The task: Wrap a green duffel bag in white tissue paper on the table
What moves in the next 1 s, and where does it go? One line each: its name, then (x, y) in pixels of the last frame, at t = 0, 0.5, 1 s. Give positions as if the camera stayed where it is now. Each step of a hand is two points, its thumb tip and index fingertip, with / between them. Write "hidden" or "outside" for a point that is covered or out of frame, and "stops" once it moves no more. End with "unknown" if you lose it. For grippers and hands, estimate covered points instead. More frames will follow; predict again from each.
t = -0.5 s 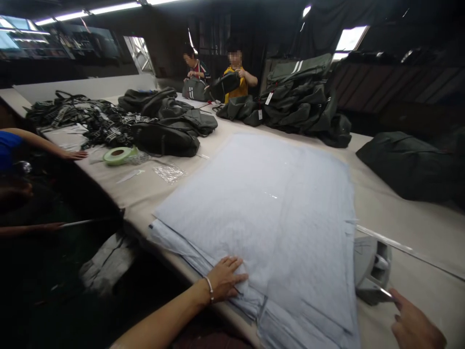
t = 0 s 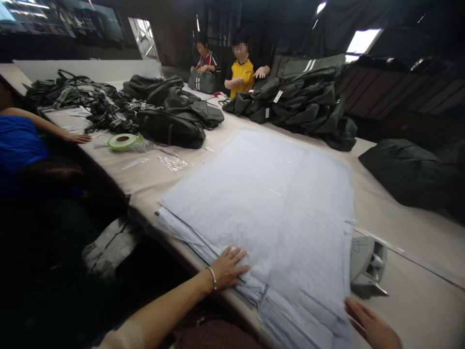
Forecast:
right hand: (348, 299)/(344, 302) (246, 260)/(252, 270) (251, 263)/(261, 273)

